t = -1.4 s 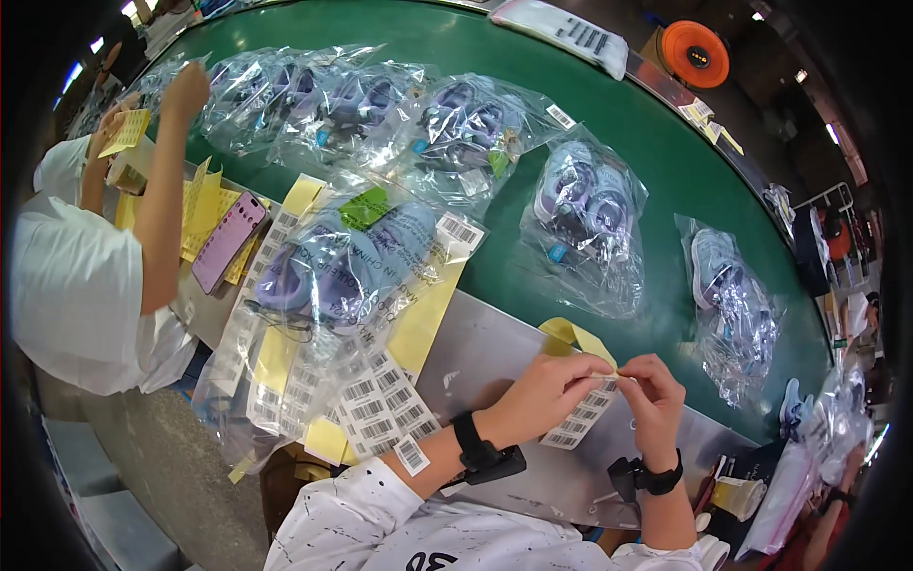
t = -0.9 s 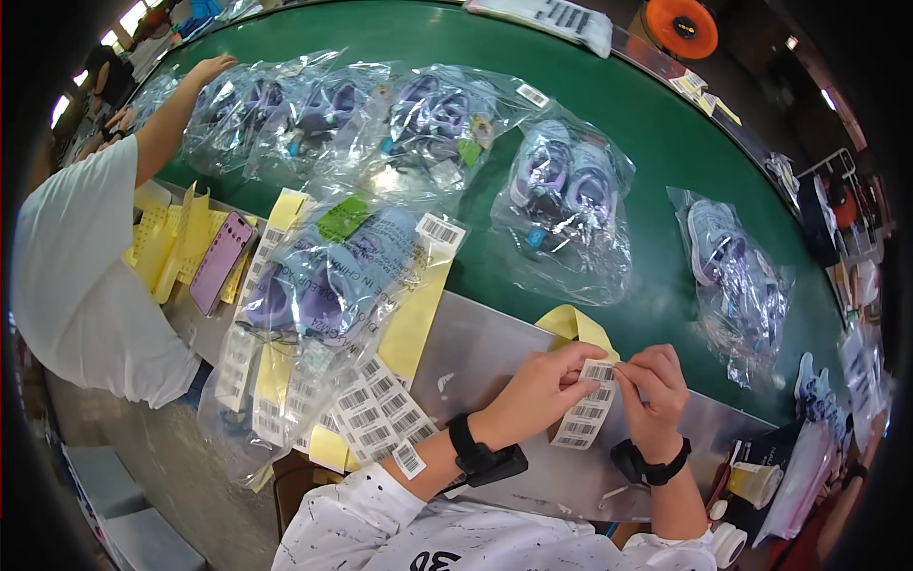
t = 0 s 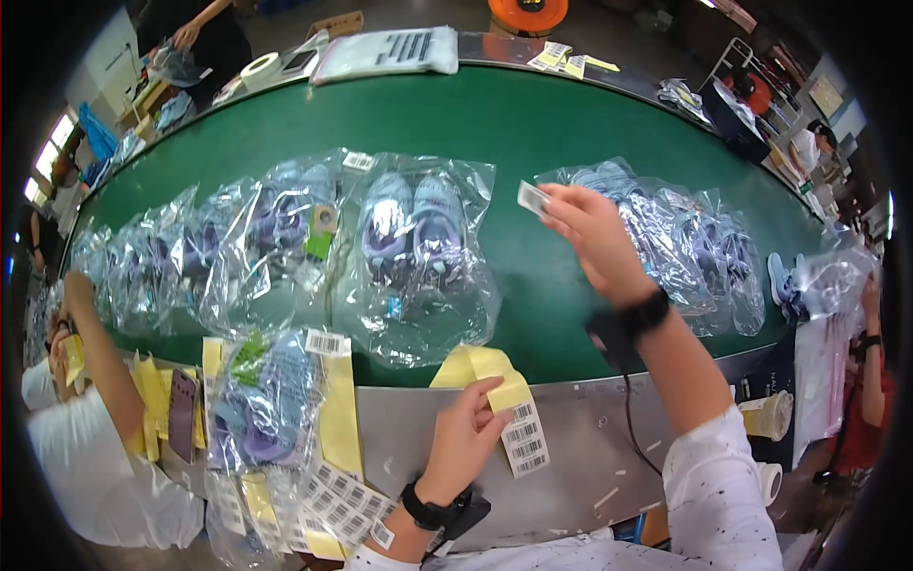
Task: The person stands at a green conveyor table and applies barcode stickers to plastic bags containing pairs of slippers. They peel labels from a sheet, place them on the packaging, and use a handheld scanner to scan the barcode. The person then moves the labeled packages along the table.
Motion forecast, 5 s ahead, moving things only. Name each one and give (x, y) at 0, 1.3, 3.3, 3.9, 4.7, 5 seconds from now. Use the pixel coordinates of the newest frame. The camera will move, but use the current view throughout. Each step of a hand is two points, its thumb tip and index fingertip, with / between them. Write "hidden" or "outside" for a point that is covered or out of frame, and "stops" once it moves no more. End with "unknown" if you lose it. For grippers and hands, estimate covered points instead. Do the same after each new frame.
barcode label strip with yellow backing: (508, 393) (545, 405) (509, 386) (491, 406) (501, 410) (497, 400)
bagged pair of blue slippers: (628, 221) (603, 223) (384, 225) stops
bagged pair of blue slippers: (710, 254) (710, 254) (710, 254) (710, 254) (557, 226) (498, 213)
white barcode sticker: (532, 198) (485, 181) hidden hidden hidden hidden
white barcode sticker: hidden hidden hidden (478, 160) (452, 156) (452, 156)
left hand: (507, 417)/(499, 383) (545, 426)/(544, 384) (523, 425)/(515, 387) (501, 447)/(492, 412) (504, 436)/(497, 400) (492, 428)/(492, 407)
right hand: (550, 205)/(547, 205) (618, 206)/(621, 186) (592, 219)/(580, 215) (489, 162)/(493, 162) (591, 221)/(607, 193) (525, 390)/(523, 376)

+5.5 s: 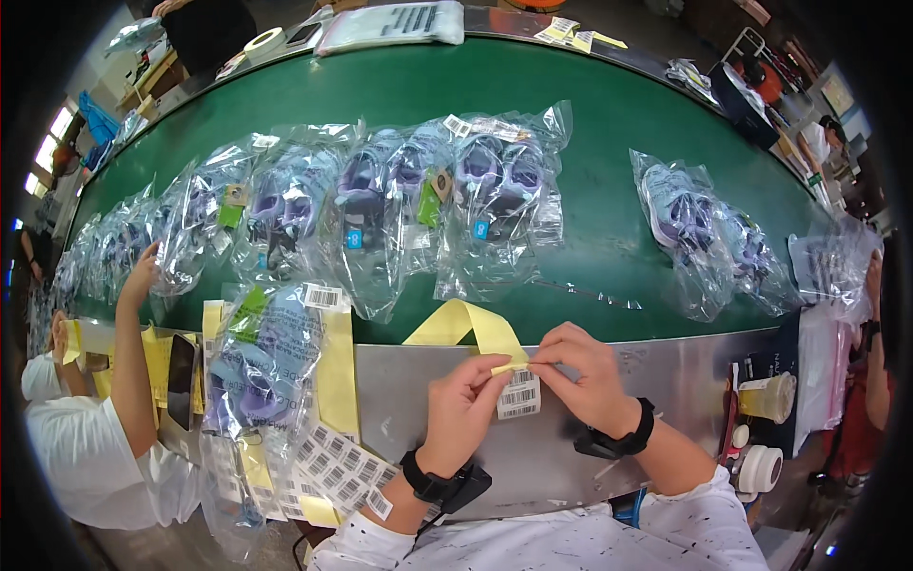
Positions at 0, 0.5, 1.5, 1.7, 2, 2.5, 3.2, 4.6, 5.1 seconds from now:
barcode label strip with yellow backing: (499, 350) (521, 337) (588, 368) (549, 336) (519, 324) (547, 322) (551, 319) (556, 317) (594, 333)
bagged pair of blue slippers: (682, 221) (682, 221) (674, 219) (637, 202) (580, 191) stops
bagged pair of blue slippers: (745, 250) (745, 250) (745, 250) (745, 250) (745, 250) (745, 250) (745, 250) (745, 250) (730, 231)
white barcode sticker: (516, 374) (564, 127) (557, 120) (557, 120) (557, 120) (557, 120) (557, 120) (557, 120) hidden
white barcode sticker: hidden hidden hidden hidden hidden hidden (623, 381) (611, 139) (609, 132)
white barcode sticker: hidden hidden hidden hidden hidden hidden hidden (603, 363) (629, 372)
left hand: (505, 379)/(505, 358) (531, 380)/(516, 339) (583, 416)/(591, 395) (563, 387)/(567, 368) (545, 362)/(546, 351) (569, 363)/(568, 356) (577, 371)/(566, 337) (590, 372)/(574, 336) (608, 381)/(613, 361)
right hand: (539, 369)/(541, 360) (583, 134)/(589, 133) (687, 200)/(690, 188) (659, 206)/(666, 183) (589, 302)/(588, 281) (594, 361)/(593, 356) (628, 352)/(631, 345) (589, 147)/(591, 141) (734, 231)/(738, 217)

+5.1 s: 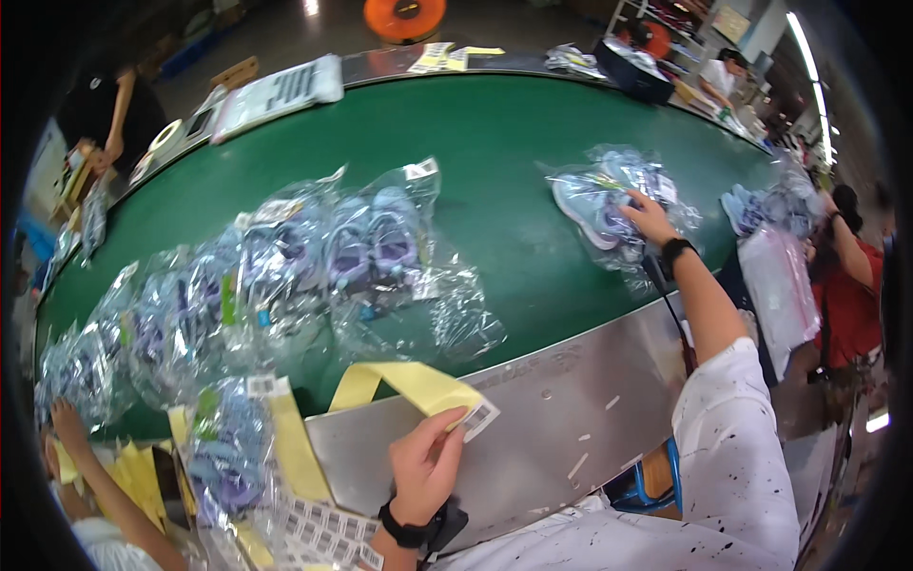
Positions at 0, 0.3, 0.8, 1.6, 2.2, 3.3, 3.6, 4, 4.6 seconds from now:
barcode label strip with yellow backing: (428, 388) (411, 367) (414, 377) (419, 401) (427, 391) (443, 390) (447, 386) (432, 379) (427, 383)
bagged pair of blue slippers: (599, 211) (516, 216) (420, 240) stops
white barcode sticker: (479, 417) (465, 408) (477, 417) (500, 434) (498, 435) (493, 436) (489, 430) (485, 422) (479, 429)
left hand: (458, 431)/(456, 411) (438, 411)/(436, 400) (469, 411)/(463, 387) (501, 432)/(499, 406) (501, 433)/(495, 409) (482, 441)/(479, 423) (476, 432)/(470, 413) stops
right hand: (616, 205)/(619, 187) (510, 249)/(504, 214) (487, 409)/(489, 410) (523, 408)/(522, 401) (528, 417)/(522, 403) (507, 424)/(507, 418) (513, 428)/(502, 412) (512, 429)/(503, 413) (505, 420)/(499, 413)

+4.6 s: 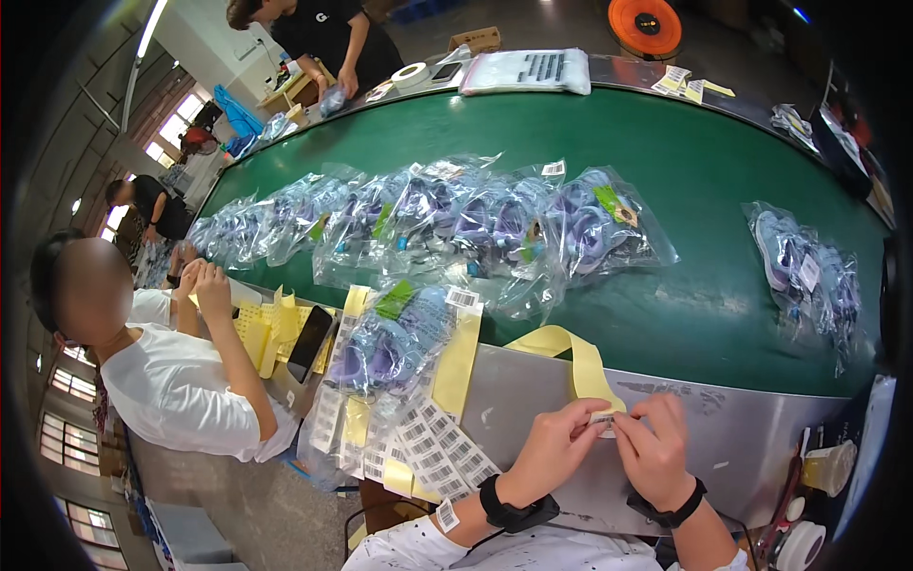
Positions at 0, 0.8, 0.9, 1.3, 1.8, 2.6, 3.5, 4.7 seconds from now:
barcode label strip with yellow backing: (586, 367) (590, 367) (589, 366) (594, 361) (579, 357) (582, 359) (387, 541) hidden
white barcode sticker: (603, 418) (604, 422) (603, 425) (638, 338) (662, 245) (625, 240) (582, 243) (582, 243)
left hand: (598, 425)/(603, 404) (604, 428)/(605, 408) (602, 431)/(604, 410) (592, 429)/(601, 401) (588, 428)/(591, 400) (598, 439)/(601, 409) (406, 552)/(408, 557) (466, 314)/(466, 309)
right hand: (623, 429)/(623, 419) (620, 421)/(625, 419) (619, 422)/(623, 419) (622, 428)/(624, 423) (672, 251)/(674, 261) (630, 243)/(642, 254) (499, 317)/(506, 328) (482, 312)/(484, 316)

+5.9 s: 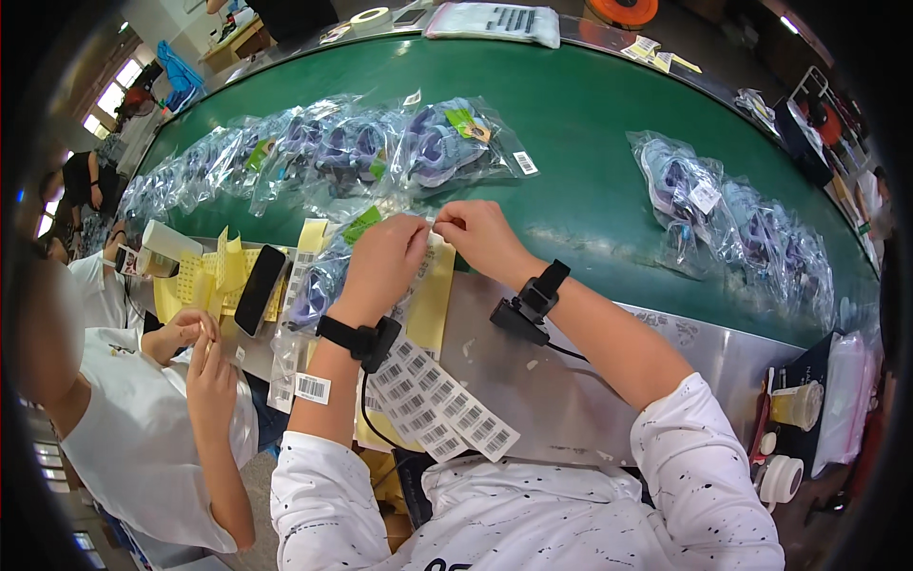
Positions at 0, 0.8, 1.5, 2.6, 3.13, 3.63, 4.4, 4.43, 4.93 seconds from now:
bagged pair of blue slippers: (682, 188) (682, 188) (682, 188) (616, 203) (598, 204) (592, 203) (581, 210) (573, 206) (560, 203)
white barcode sticker: (431, 224) (387, 204) (578, 273) (660, 155) (659, 143) (622, 160) (610, 161) (610, 161) (618, 158)
left hand: (425, 234)/(424, 227) (378, 209)/(386, 213) (569, 289)/(623, 394) (594, 192)/(576, 172) (640, 226)/(631, 192) (637, 224)/(629, 192) (613, 219)/(615, 194) (612, 219)/(613, 194) (594, 225)/(606, 199)
right hand: (439, 225)/(442, 227) (477, 231)/(471, 234) (608, 267)/(603, 274) (664, 160)/(660, 160) (658, 156)/(662, 151) (630, 158)/(636, 164) (620, 166)/(624, 154) (621, 166)/(626, 153) (618, 156)/(617, 161)

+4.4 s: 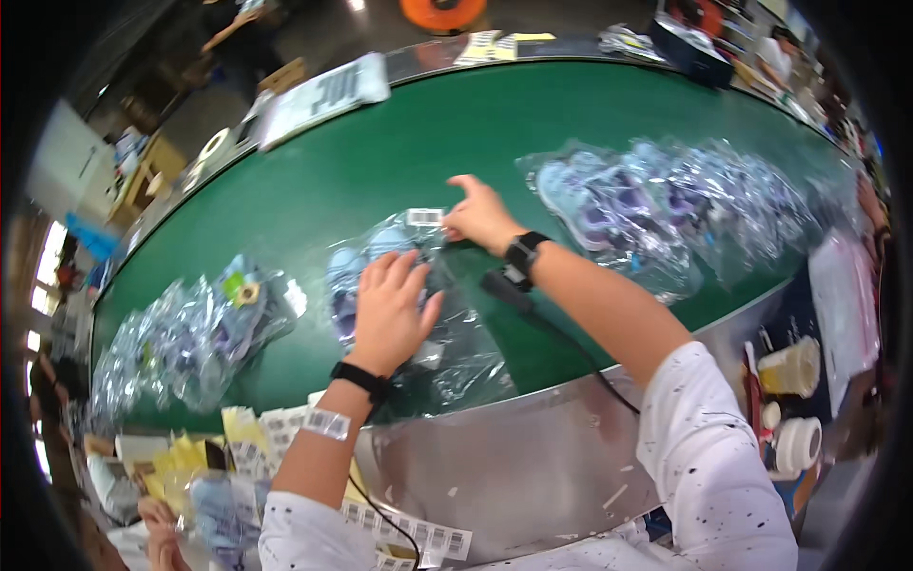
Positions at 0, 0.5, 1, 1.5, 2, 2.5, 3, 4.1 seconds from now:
long strip of barcode labels: (405, 513) (405, 513) (405, 513) (399, 467) (492, 421) (513, 398) (532, 430) (566, 437)
bagged pair of blue slippers: (399, 297) (397, 291) (297, 281) stops
white barcode sticker: (425, 217) (425, 213) (306, 218) stops
left hand: (437, 295)/(425, 267) (426, 309)/(425, 274) (300, 447)/(291, 408) outside/(405, 553) outside (415, 543)/(383, 507) (418, 533)/(401, 502) (493, 528)/(491, 506)
right hand: (443, 213)/(449, 190) (429, 207)/(433, 212) (523, 419)/(521, 414) (478, 570)/(463, 555) (454, 529)/(446, 539) (478, 537)/(464, 528) (501, 552)/(488, 544) (527, 500)/(525, 503)

